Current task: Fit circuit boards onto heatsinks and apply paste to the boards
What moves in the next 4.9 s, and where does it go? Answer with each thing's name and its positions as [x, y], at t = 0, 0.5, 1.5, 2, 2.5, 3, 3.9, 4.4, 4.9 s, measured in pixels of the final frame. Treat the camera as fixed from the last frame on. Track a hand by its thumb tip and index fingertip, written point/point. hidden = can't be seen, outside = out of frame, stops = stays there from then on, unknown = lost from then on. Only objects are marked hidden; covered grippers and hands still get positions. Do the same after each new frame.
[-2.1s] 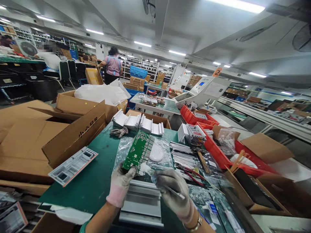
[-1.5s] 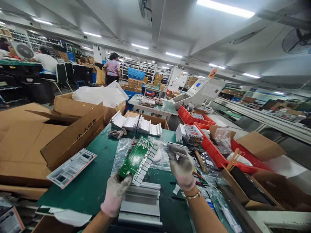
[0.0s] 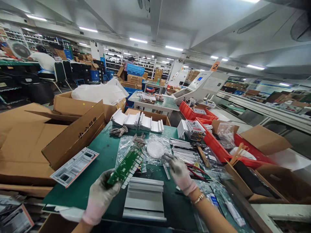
green circuit board with orange connectors: [127, 166] [149, 186] [119, 186] [107, 187] [104, 198] [107, 198] [117, 196] [133, 198] [134, 197]
aluminium heatsink: [144, 199] [144, 199] [144, 199] [144, 199] [144, 199] [144, 199] [149, 194] [147, 188] [149, 186]
white plastic strip: hidden hidden hidden hidden [196, 156] [175, 220] [173, 219] stops
left hand: [122, 180]/[117, 173] [126, 179]/[127, 171] unknown
right hand: [167, 164]/[161, 157] [165, 189]/[163, 164] unknown

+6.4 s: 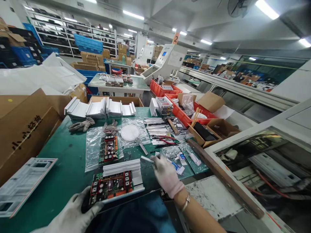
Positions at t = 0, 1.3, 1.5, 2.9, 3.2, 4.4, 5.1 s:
green circuit board with orange connectors: [112, 186] [112, 186] [111, 185] [116, 184] [119, 185] stops
white plastic strip: [148, 160] [157, 151] [157, 151] [157, 151] [157, 151] [163, 171] [147, 170]
red-handled pliers: [167, 139] [159, 178] [157, 187] hidden [152, 198] [151, 165] [151, 165]
left hand: [96, 195]/[90, 187] [98, 198]/[92, 189] [97, 200]/[93, 191] [97, 203]/[94, 195] [97, 205]/[95, 197] [105, 185]/[100, 188] [104, 199]/[98, 179]

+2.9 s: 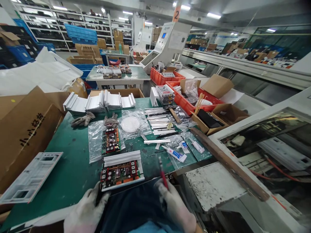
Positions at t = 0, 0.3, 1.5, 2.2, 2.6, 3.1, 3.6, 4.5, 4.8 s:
green circuit board with orange connectors: [120, 174] [122, 174] [120, 177] [122, 176] [121, 176] [121, 176] [121, 176] [121, 181] [119, 182]
aluminium heatsink: [123, 164] [121, 164] [120, 167] [121, 165] [121, 165] [121, 164] [122, 165] [120, 168] [120, 170]
white plastic strip: [157, 141] [157, 141] [162, 161] [147, 160] [152, 154] [163, 158] [150, 160] [142, 162] hidden
red-handled pliers: hidden [154, 185] [150, 156] stops
left hand: [102, 191]/[100, 184] [102, 193]/[101, 186] [108, 175]/[104, 179] [108, 188]/[102, 170] [109, 189]/[106, 174] [108, 189]/[105, 174] [110, 188]/[106, 174] [107, 194]/[103, 179] [108, 195]/[104, 179]

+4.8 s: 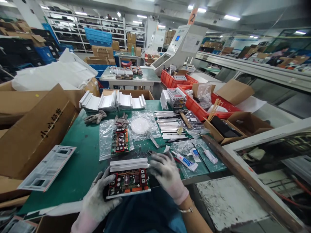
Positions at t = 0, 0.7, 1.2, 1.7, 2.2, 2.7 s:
green circuit board with orange connectors: [128, 182] [128, 187] [124, 187] [124, 187] hidden hidden
grey plastic housing cover: [48, 168] [48, 168] [42, 174] [116, 217] [128, 182] [126, 185]
left hand: [115, 193]/[112, 177] [120, 199]/[114, 181] [52, 183]/[52, 177] [103, 213]/[114, 193] [119, 195]/[117, 170] [121, 208]/[117, 175]
right hand: [155, 166]/[151, 165] [153, 176]/[153, 164] unknown

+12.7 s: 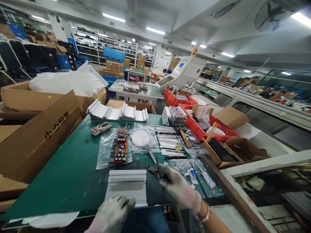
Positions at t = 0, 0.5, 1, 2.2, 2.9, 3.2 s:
thin black strip: [159, 172] [146, 211] [164, 199] [140, 199] hidden hidden
left hand: [119, 207]/[133, 203] [131, 214]/[135, 215] [129, 205]/[134, 203] [128, 207]/[134, 206] [118, 159]/[122, 156] [125, 159]/[123, 157]
right hand: [161, 179]/[155, 170] [163, 210]/[158, 207] [185, 199]/[177, 198] [151, 200]/[149, 197] [158, 166]/[152, 164] [151, 156]/[147, 158]

